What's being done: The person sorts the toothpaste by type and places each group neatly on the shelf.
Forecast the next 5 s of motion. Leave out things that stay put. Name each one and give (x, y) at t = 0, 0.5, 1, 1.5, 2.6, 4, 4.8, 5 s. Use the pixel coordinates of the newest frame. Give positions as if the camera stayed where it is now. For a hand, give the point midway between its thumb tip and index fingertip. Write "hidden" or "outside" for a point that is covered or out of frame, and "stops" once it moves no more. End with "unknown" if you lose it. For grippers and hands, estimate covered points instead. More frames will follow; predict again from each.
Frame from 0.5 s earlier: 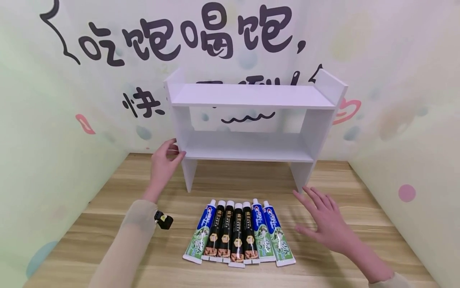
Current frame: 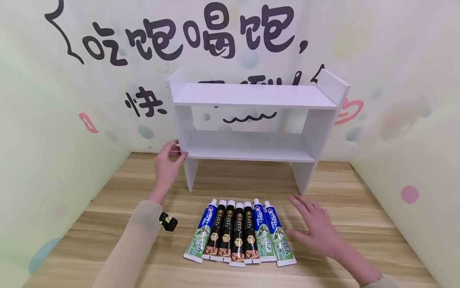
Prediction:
blue and green toothpaste tube: (278, 234) (278, 234) (278, 234) (278, 234) (278, 234) (279, 233) (280, 209) (281, 203)
right hand: (286, 213) (281, 224) (277, 230) (274, 232) (279, 237) (283, 235) (285, 214) (287, 209)

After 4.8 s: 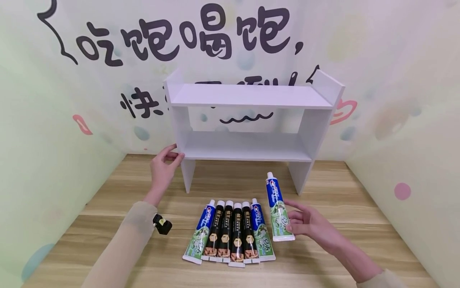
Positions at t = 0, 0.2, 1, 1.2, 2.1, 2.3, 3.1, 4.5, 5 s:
blue and green toothpaste tube: (278, 208) (279, 202) (279, 187) (282, 176) (275, 124) (271, 111) (252, 77) (228, 67) (220, 65)
right hand: (283, 213) (285, 208) (285, 195) (288, 184) (280, 133) (276, 120) (257, 86) (230, 76) (221, 73)

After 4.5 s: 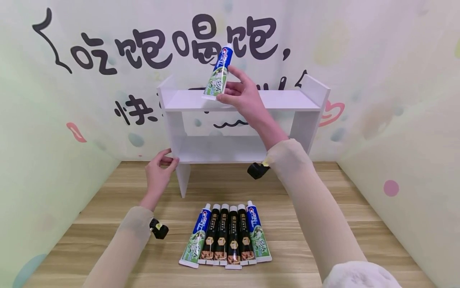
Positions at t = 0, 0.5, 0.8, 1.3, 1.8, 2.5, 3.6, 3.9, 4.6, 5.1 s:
blue and green toothpaste tube: (219, 73) (211, 71) (205, 74) (193, 77) (184, 87) (177, 97) stops
right hand: (222, 81) (213, 79) (204, 84) (195, 85) (186, 92) (184, 98) (179, 107) (179, 106) (179, 108) (202, 127)

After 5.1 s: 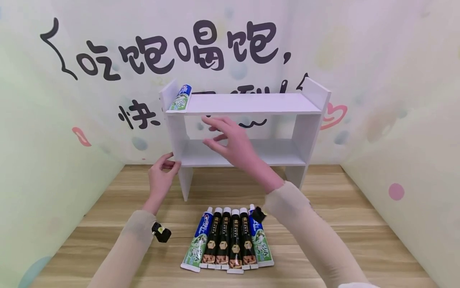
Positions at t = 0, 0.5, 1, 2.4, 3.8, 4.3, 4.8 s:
right hand: (203, 131) (232, 168) (252, 198) (257, 233) (260, 245) stops

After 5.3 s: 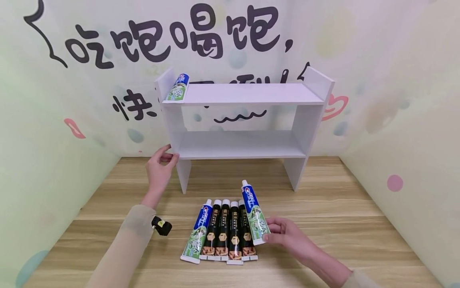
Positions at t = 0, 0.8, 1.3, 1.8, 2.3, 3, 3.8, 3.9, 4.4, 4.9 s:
blue and green toothpaste tube: (255, 214) (254, 172) (258, 144) (250, 104) (241, 76) (237, 56) (242, 75) (242, 77) (243, 80) (243, 83)
right hand: (261, 231) (258, 194) (261, 167) (253, 127) (243, 99) (239, 79) (243, 91) stops

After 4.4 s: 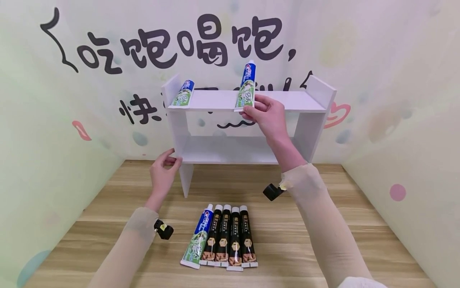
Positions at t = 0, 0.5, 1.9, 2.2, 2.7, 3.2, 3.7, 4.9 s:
right hand: (246, 100) (247, 101) (247, 102) (247, 104) (248, 103) (249, 103) (256, 131) (212, 200)

